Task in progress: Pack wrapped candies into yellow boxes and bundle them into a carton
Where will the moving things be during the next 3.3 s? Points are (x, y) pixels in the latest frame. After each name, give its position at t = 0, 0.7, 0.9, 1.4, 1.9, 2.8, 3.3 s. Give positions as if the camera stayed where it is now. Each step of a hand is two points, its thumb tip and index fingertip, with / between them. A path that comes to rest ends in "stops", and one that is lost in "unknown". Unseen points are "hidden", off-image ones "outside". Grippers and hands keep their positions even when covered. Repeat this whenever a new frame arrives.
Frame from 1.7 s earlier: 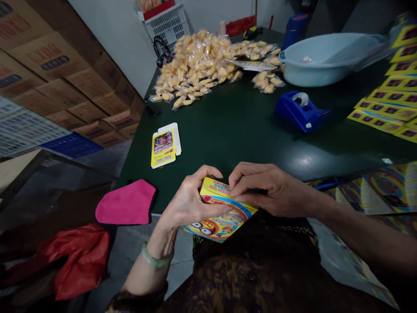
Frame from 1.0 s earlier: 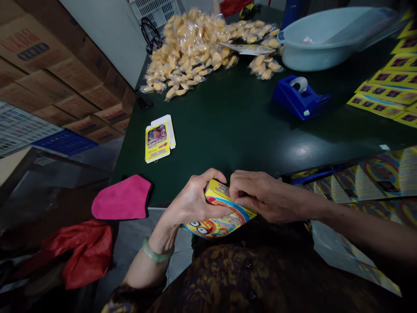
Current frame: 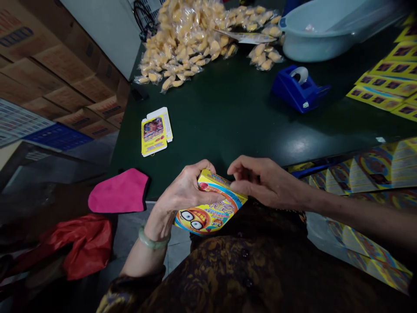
yellow cartoon candy box: (210, 204) (209, 205) (208, 207) (210, 209) (214, 207) (216, 200) (192, 162)
left hand: (223, 201)/(214, 181) (225, 197)/(214, 182) (226, 196)/(215, 183) (227, 201)/(214, 187) (224, 208)/(214, 194) (222, 206)/(210, 188) (167, 145)/(164, 142)
right hand: (229, 186)/(232, 181) (233, 186)/(237, 192) (236, 191)/(236, 194) (230, 190)/(235, 193) (228, 196)/(232, 200) (214, 197)/(227, 195) (243, 180)/(237, 145)

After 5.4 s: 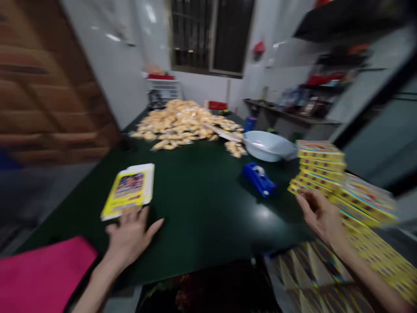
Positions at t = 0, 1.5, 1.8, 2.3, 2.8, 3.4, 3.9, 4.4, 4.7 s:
yellow cartoon candy box: (128, 190) (189, 199) (188, 198) (189, 217) (184, 221) (186, 226) (179, 229) (178, 232) (176, 233)
left hand: (161, 226)/(152, 220) (191, 249)/(181, 202) (191, 220)/(183, 205) (189, 235)/(178, 214) (182, 239)/(155, 222) (152, 224)/(153, 214) (152, 216)/(150, 222) (153, 228)/(151, 222) (149, 230)/(155, 226)
right hand: (295, 197)/(295, 194) (183, 236)/(176, 252) (207, 222)/(192, 223) (202, 221)/(207, 204) (200, 223)/(197, 216) (202, 220)/(198, 223) (193, 222)/(187, 219) (188, 223)/(182, 218) (189, 227)/(175, 224)

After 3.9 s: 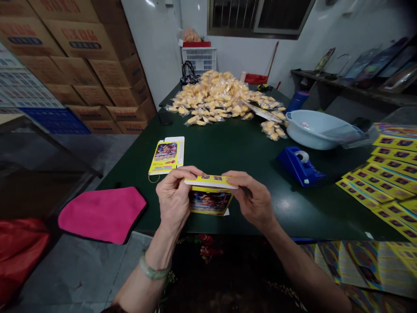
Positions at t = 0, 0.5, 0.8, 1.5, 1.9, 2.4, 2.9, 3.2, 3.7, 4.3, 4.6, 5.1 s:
left hand: (196, 176)/(194, 181) (196, 186)/(194, 181) (192, 187)/(197, 185) (204, 191)/(204, 182) (205, 194)/(206, 188) (202, 189)/(194, 175) (202, 185)/(192, 172) (203, 186)/(192, 174) (204, 186)/(193, 174) (210, 191)/(198, 189) (212, 193)/(201, 191) (214, 201)/(205, 197)
right hand: (232, 190)/(227, 185) (227, 190)/(223, 183) (228, 193)/(216, 187) (227, 198)/(218, 188) (228, 197)/(227, 187) (244, 188)/(247, 175) (321, 168)/(324, 172) (316, 161)/(314, 166) (322, 172)/(318, 174) (277, 197)/(277, 204) (229, 199)/(246, 170) (218, 193)/(230, 172)

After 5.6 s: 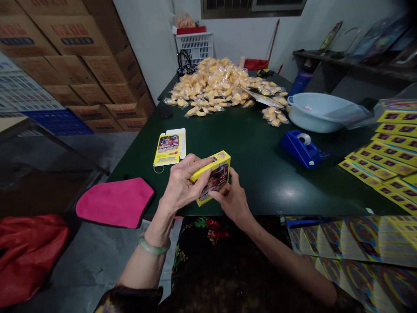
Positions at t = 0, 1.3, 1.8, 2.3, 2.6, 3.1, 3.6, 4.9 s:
yellow cartoon candy box: (212, 177) hidden (196, 164) (190, 180) (191, 180) (191, 178) (199, 175) (214, 181)
wrapped yellow candy: hidden hidden (216, 116) (196, 131) stops
wrapped yellow candy: hidden hidden (227, 126) (221, 150) stops
bunch of wrapped yellow candies: hidden hidden (240, 134) (249, 152) (248, 151) (265, 143) (258, 149) (259, 162)
bunch of wrapped yellow candies: hidden hidden (234, 141) (235, 166) stops

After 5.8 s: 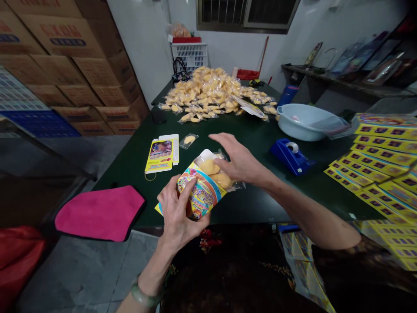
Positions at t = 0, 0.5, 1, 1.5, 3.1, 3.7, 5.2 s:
yellow cartoon candy box: (195, 191) (173, 180) (181, 183) (192, 180) (201, 178) (202, 178) (214, 180)
bunch of wrapped yellow candies: (215, 171) (177, 168) (182, 175) (195, 174) hidden hidden hidden
bunch of wrapped yellow candies: (229, 174) (229, 174) (226, 175) (248, 147) (215, 167) (221, 176) (232, 166)
left hand: (205, 206)/(197, 179) (197, 196)/(150, 175) (201, 196)/(161, 177) (211, 196)/(169, 176) (213, 192)/(190, 168) (213, 191)/(188, 168) (219, 196)/(204, 170)
right hand: (213, 163)/(203, 144) (242, 151)/(235, 142) (240, 184)/(225, 170) (251, 152)/(250, 145) (214, 155)/(217, 157) (213, 162)/(220, 162) (211, 141)/(201, 138)

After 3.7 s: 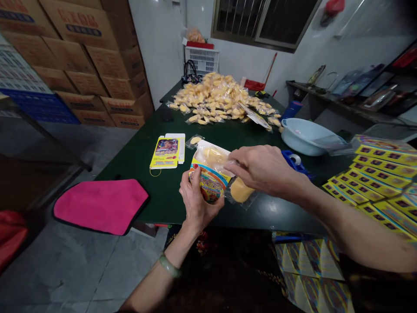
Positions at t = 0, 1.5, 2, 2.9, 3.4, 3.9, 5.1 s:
yellow cartoon candy box: (210, 178) (222, 181) (219, 181) (215, 181) (215, 182) (208, 187) (202, 183)
bunch of wrapped yellow candies: (233, 178) (245, 169) (230, 166) (219, 166) (213, 172) (208, 178) hidden
left hand: (219, 193)/(200, 167) (225, 198)/(216, 171) (221, 196)/(207, 172) (220, 195)/(204, 173) (222, 194)/(197, 168) (191, 173)/(183, 169) (182, 178)/(191, 174)
right hand: (227, 163)/(231, 165) (227, 144)/(217, 140) (198, 129)/(204, 114) (226, 163)/(225, 161) (218, 173)/(217, 172) (237, 175)/(234, 167) (197, 193)/(194, 186)

